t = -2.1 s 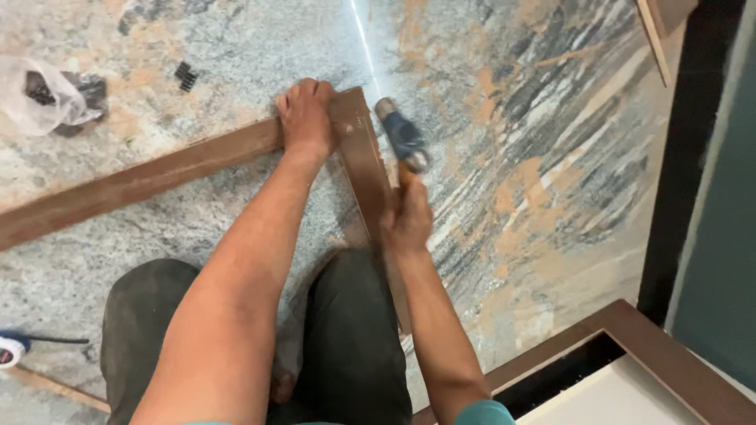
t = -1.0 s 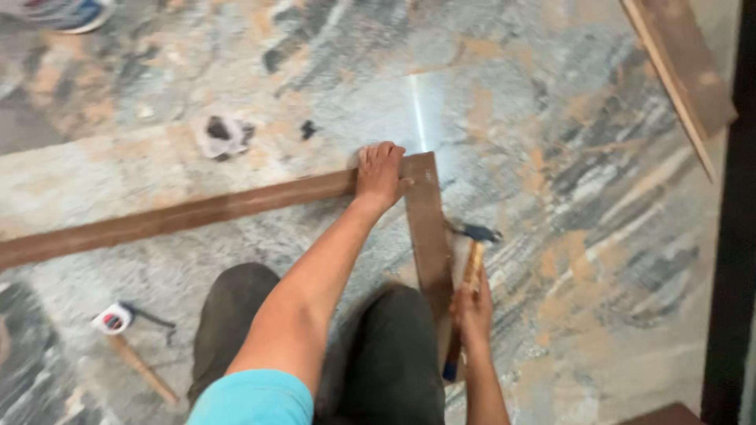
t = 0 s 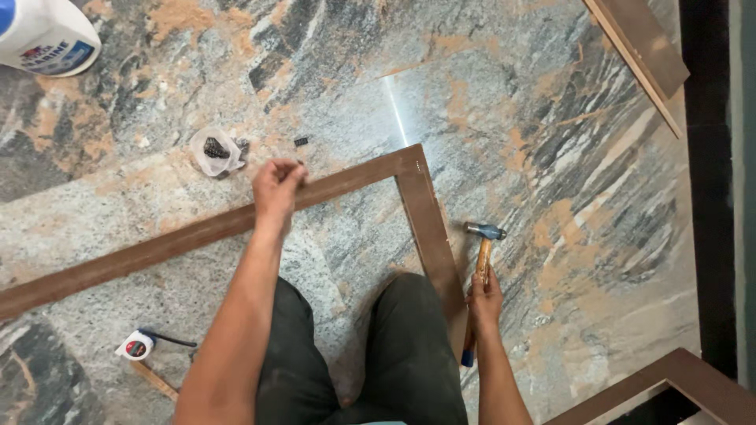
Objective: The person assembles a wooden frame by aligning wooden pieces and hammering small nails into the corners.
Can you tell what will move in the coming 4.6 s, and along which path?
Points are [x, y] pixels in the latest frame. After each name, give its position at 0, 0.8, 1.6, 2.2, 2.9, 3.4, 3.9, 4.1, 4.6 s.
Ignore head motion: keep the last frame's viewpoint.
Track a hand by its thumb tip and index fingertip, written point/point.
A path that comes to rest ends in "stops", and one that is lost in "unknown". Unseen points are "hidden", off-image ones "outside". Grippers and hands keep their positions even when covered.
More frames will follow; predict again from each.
ball-peen hammer with wooden handle: [481, 272] [405, 347] [411, 351] [413, 327] [416, 317] [425, 253] stops
small black corrugated fastener: [299, 164] [326, 381] [328, 352] [397, 172] [392, 164] [390, 168] [389, 166] [394, 157] [420, 161]
left hand: [299, 170]/[294, 165] [324, 354]/[319, 316] [321, 328]/[322, 322] [384, 175]/[390, 171] [379, 162]/[389, 161] [377, 164]/[387, 162] [376, 163]/[381, 164] [382, 163]/[382, 158] [404, 171]/[401, 167]
right hand: [474, 275]/[481, 262] [400, 352]/[407, 327] [401, 352]/[418, 328] [408, 335]/[422, 317] [411, 326]/[427, 311] [417, 264]/[433, 250] stops

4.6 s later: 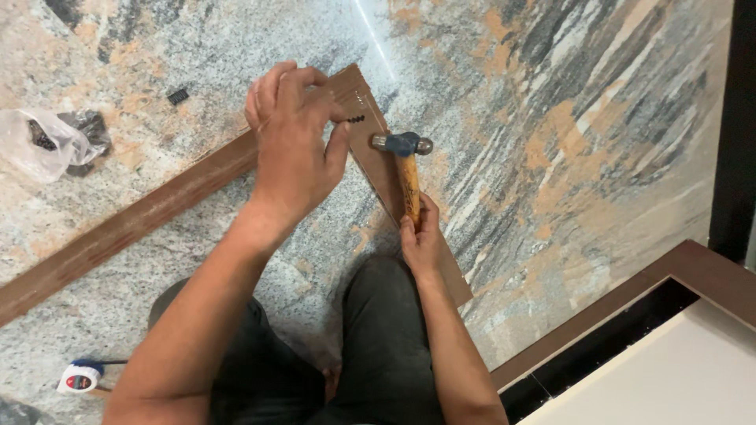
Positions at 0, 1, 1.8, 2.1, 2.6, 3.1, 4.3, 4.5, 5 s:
ball-peen hammer with wooden handle: [411, 201] [409, 204] [412, 200] [410, 200] [412, 197] [414, 197] [397, 169] [394, 167] [402, 173]
small black corrugated fastener: [356, 119] hidden [336, 109] [337, 110] [339, 109] stops
left hand: [345, 128]/[338, 123] [347, 124]/[349, 122] [324, 111]/[322, 119] [328, 115]/[327, 120] [329, 108]/[332, 101] [323, 99]/[334, 102] stops
right hand: [406, 218]/[420, 195] [404, 218]/[417, 196] [406, 217]/[421, 195] [406, 217]/[420, 195] [407, 217]/[420, 194] [407, 215]/[422, 194] [397, 198]/[411, 172] [395, 197]/[407, 172] [399, 198]/[413, 177]

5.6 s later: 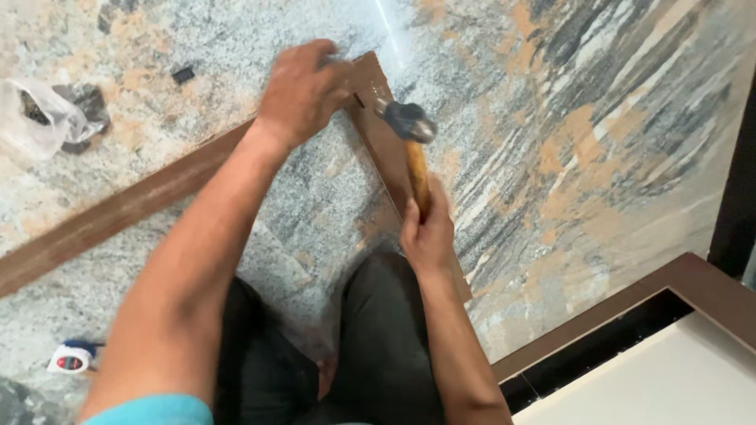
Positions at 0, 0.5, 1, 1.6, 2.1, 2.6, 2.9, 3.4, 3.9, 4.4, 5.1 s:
ball-peen hammer with wooden handle: [418, 177] [408, 172] [395, 144] [441, 192] [426, 175] [384, 145] [446, 183] [436, 151] [404, 141] [379, 144] [425, 153]
left hand: [348, 101]/[337, 72] [359, 135]/[289, 61] [358, 133]/[290, 56] [358, 126]/[290, 51] [360, 129]/[292, 53] [359, 134]/[291, 58] [361, 134]/[294, 63] [361, 132]/[292, 57] [362, 132]/[295, 56] [361, 135]/[294, 60] [364, 135]/[296, 62]
right hand: [411, 207]/[436, 181] [408, 208]/[421, 181] [397, 192]/[406, 159] [414, 207]/[419, 194] [404, 190]/[411, 168] [396, 181]/[401, 147] [417, 200]/[435, 175] [411, 189]/[432, 157] [395, 188]/[412, 154] [386, 188]/[397, 155] [405, 192]/[428, 167]

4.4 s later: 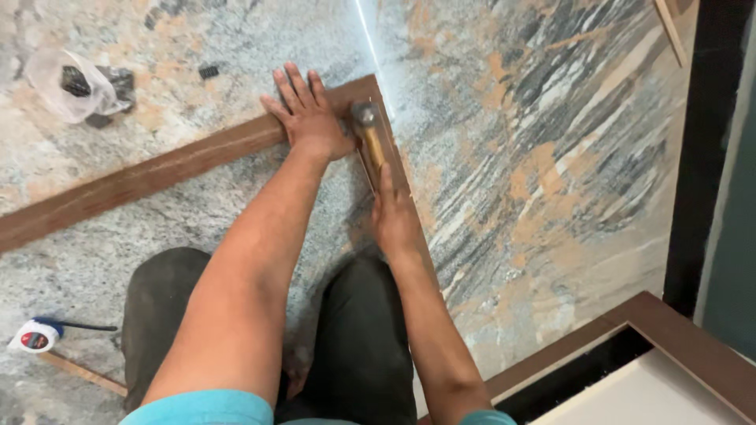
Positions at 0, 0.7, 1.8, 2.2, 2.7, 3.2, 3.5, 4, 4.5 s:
ball-peen hammer with wooden handle: [377, 153] [419, 160] [387, 169] [455, 232] [455, 247] [457, 287] [443, 282] [446, 239] [455, 232]
small black corrugated fastener: [208, 72] [208, 72] [208, 72] [208, 72] [208, 72] [208, 72] [208, 72] [205, 101] hidden
white tape measure: [37, 338] [37, 338] [37, 338] [37, 338] [37, 338] [58, 335] [99, 333] [72, 352] [72, 352]
left hand: [359, 147]/[305, 74] [361, 148]/[306, 77] [359, 149]/[305, 79] [360, 153]/[303, 80] [248, 201]/[200, 165] [134, 317]/[85, 299] [141, 306]/[114, 296] [218, 113]/[202, 88] [140, 146]/[123, 132]
right hand: [380, 195]/[393, 164] [399, 196]/[423, 173] [384, 207]/[399, 177] [442, 241]/[462, 219] [422, 272]/[437, 247] [428, 293]/[439, 272] [427, 310]/[450, 294] [437, 235]/[466, 231] [452, 220]/[465, 216]

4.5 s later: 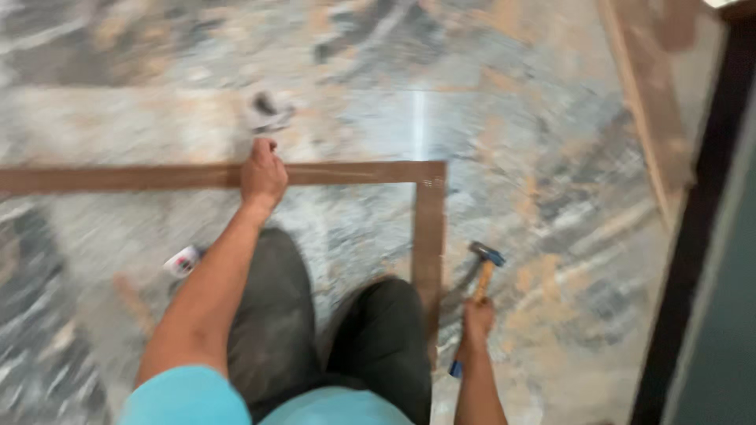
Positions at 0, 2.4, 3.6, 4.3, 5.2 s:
ball-peen hammer with wooden handle: [478, 295] [74, 317] stops
right hand: [469, 292]/[479, 293] [203, 210]/[194, 191] [25, 220]/outside outside outside

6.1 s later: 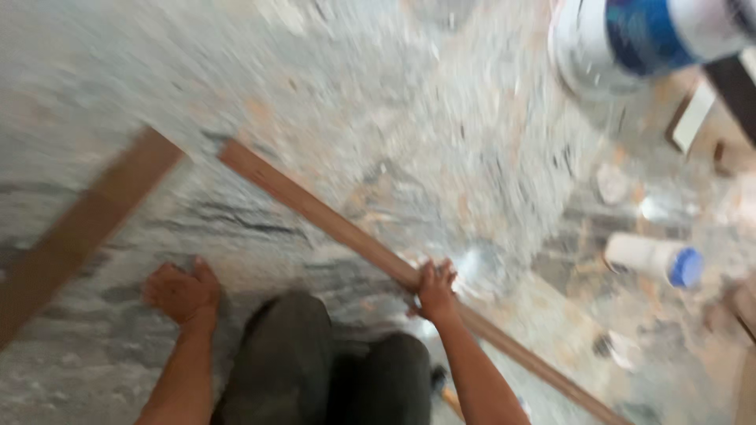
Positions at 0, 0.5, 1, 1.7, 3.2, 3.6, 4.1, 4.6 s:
short wide brown wooden plank: [77, 234] [146, 241] [197, 267] [200, 260] [185, 271] stops
left hand: [195, 253]/[174, 265] [209, 228]/[164, 208] [247, 254]/[210, 235] [247, 249]/[211, 228] [281, 171]/[258, 155] stops
right hand: [409, 311]/[436, 256] [419, 291]/[431, 260] [418, 278]/[425, 251] [416, 277]/[424, 249] [403, 276]/[414, 250] stops

